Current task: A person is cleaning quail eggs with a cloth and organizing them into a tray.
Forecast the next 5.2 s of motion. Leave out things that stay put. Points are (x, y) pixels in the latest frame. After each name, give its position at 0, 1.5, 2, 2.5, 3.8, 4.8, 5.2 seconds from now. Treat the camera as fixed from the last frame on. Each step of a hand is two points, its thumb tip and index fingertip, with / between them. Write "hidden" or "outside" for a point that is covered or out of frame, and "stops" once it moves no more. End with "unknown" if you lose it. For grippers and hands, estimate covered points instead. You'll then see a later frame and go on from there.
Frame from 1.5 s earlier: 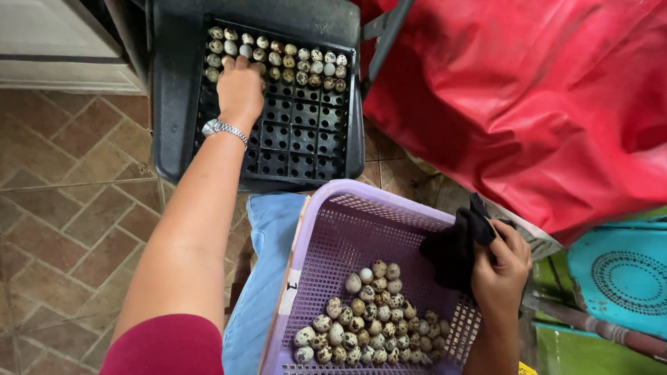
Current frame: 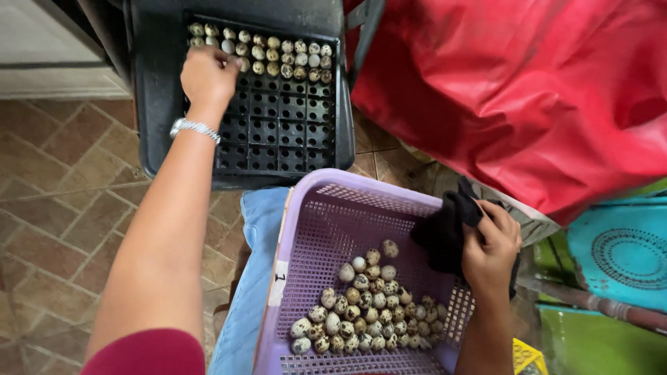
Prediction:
black cloth: (446, 231) (531, 276) (483, 275) (462, 283) (535, 257) (467, 281) (467, 286)
speckled quail egg: hidden (453, 238) (473, 272) (461, 267) (475, 259) (449, 261) (446, 263)
speckled quail egg: hidden (419, 256) (446, 264) (442, 261) (452, 257) hidden hidden
left hand: (240, 60)/(230, 66) (456, 240)/(447, 231) (479, 277)/(470, 257) (458, 276)/(477, 261) (489, 267)/(488, 244) (449, 268)/(473, 255) (438, 272)/(473, 266)
right hand: (467, 219)/(467, 205) (520, 243)/(543, 224) (476, 253)/(472, 240) (466, 264)/(462, 248) (467, 275)/(467, 265) (458, 259)/(461, 252) (453, 274)/(456, 248)

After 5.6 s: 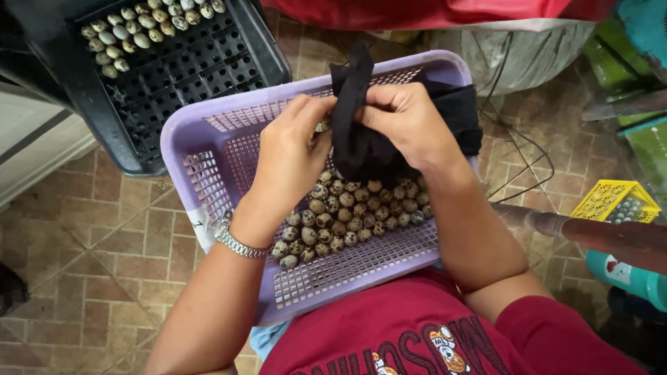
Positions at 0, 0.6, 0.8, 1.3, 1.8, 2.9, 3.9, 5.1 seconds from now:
black cloth: (363, 130) (394, 95) (391, 95) (383, 113) (358, 135) (388, 118) (374, 115) (372, 109)
speckled quail egg: (324, 124) hidden hidden hidden (308, 117) (312, 101) (327, 102) (333, 106)
left hand: (326, 128)/(340, 104) (295, 159)/(315, 154) (298, 166)/(315, 160) (329, 131)/(335, 122) (322, 120)/(338, 94) (321, 113)/(324, 65) (340, 111)/(329, 83) (338, 122)/(332, 94)
right hand: (346, 108)/(343, 101) (420, 66)/(409, 50) (416, 83)/(407, 62) (400, 82)/(386, 72) (357, 149)/(347, 140) (363, 109)/(361, 111) (358, 115)/(350, 107) (353, 106)/(353, 103)

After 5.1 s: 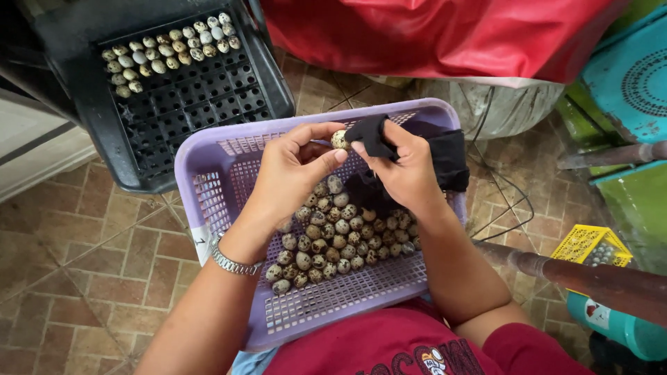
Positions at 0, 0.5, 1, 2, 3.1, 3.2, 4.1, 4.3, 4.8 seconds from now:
black cloth: (375, 146) (376, 144) (375, 145) (371, 148) (374, 147) (372, 147) (359, 154) (359, 157) (386, 139)
speckled quail egg: (341, 141) (338, 141) (340, 141) (339, 144) (341, 144) (341, 145) (331, 131) stops
left hand: (344, 155)/(340, 130) (351, 155)/(338, 128) (355, 155)/(340, 131) (352, 158)/(335, 137) (351, 159)/(335, 137) (351, 161)/(335, 137) (332, 138)/(334, 114) (336, 141)/(338, 116) (339, 143)/(339, 112)
right hand: (359, 142)/(358, 139) (345, 148)/(358, 138) (347, 146)/(365, 144) (348, 152)/(360, 147) (353, 156)/(373, 155) (351, 154)/(372, 155) (356, 142)/(355, 158) (356, 142)/(355, 161) (372, 129)/(372, 118)

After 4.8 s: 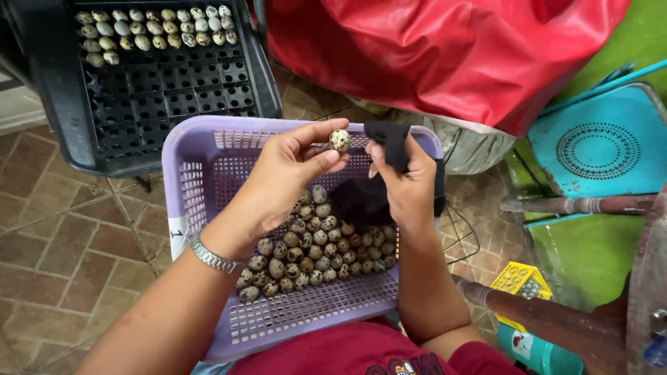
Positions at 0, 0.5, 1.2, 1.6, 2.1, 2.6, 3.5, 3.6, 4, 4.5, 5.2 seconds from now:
black cloth: (386, 156) (377, 163) (375, 163) (375, 162) (369, 165) (365, 167) (360, 170) (362, 168) (361, 168) (360, 170) (366, 157)
speckled quail egg: (340, 140) (340, 146) (340, 149) (340, 148) (336, 147) (334, 157) (332, 154) (334, 156) (336, 158) (334, 151) (343, 142)
left hand: (345, 153)/(347, 124) (346, 161)/(343, 129) (344, 162)/(342, 133) (344, 162)/(342, 134) (342, 161)/(340, 133) (337, 172)/(345, 144) (332, 172)/(340, 144) (335, 171)/(340, 145) (334, 173)/(343, 147) (331, 166)/(340, 137) (350, 155)/(348, 129)
right hand: (374, 146)/(375, 135) (359, 153)/(360, 163) (359, 152)/(362, 164) (359, 150)/(362, 166) (354, 155)/(359, 167) (355, 156)/(358, 164) (349, 161)/(351, 167) (351, 158)/(355, 163) (352, 159)/(354, 163) (347, 162)/(353, 162) (360, 154)/(361, 169)

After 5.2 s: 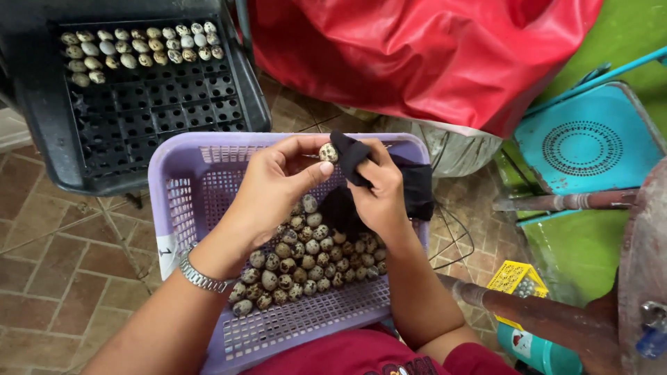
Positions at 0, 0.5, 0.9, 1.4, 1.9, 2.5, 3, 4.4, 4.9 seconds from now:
black cloth: (352, 167) (360, 164) (351, 167) (363, 167) (367, 170) (352, 169) (352, 167) (341, 176) (366, 166)
left hand: (335, 165)/(332, 139) (325, 155)/(324, 130) (331, 163)/(324, 131) (338, 171)/(329, 136) (324, 155)/(323, 130) (331, 153)/(328, 134) (334, 158)/(329, 142) (325, 156)/(315, 134) (323, 150)/(322, 129)
right hand: (346, 163)/(348, 178) (347, 158)/(345, 177) (348, 162)/(349, 182) (351, 160)/(345, 160) (357, 162)/(350, 157) (349, 158)/(345, 174) (347, 161)/(345, 179) (341, 172)/(335, 185) (351, 166)/(355, 162)

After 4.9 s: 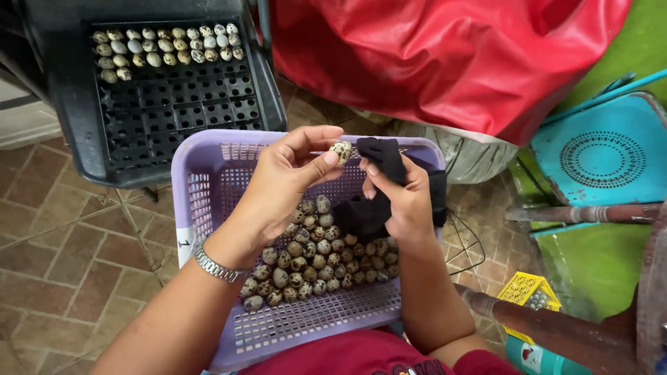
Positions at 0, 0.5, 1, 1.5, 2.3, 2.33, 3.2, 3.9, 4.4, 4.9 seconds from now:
black cloth: (381, 169) (380, 169) (381, 170) (371, 170) (367, 172) (368, 170) (376, 170) (367, 175) (364, 176) (358, 175)
left hand: (341, 152)/(340, 131) (347, 158)/(346, 141) (345, 161)/(344, 138) (346, 160)/(349, 141) (347, 165)/(348, 140) (345, 164)/(347, 138) (338, 159)/(344, 137) (344, 165)/(351, 141) (341, 160)/(347, 139) (336, 156)/(342, 135)
right hand: (367, 168)/(370, 164) (360, 165)/(366, 153) (360, 163)/(364, 157) (359, 161)/(358, 153) (354, 167)/(353, 164) (357, 166)/(356, 162) (368, 156)/(362, 147) (362, 169)/(357, 165) (356, 170)/(353, 169) (342, 173)/(345, 162)

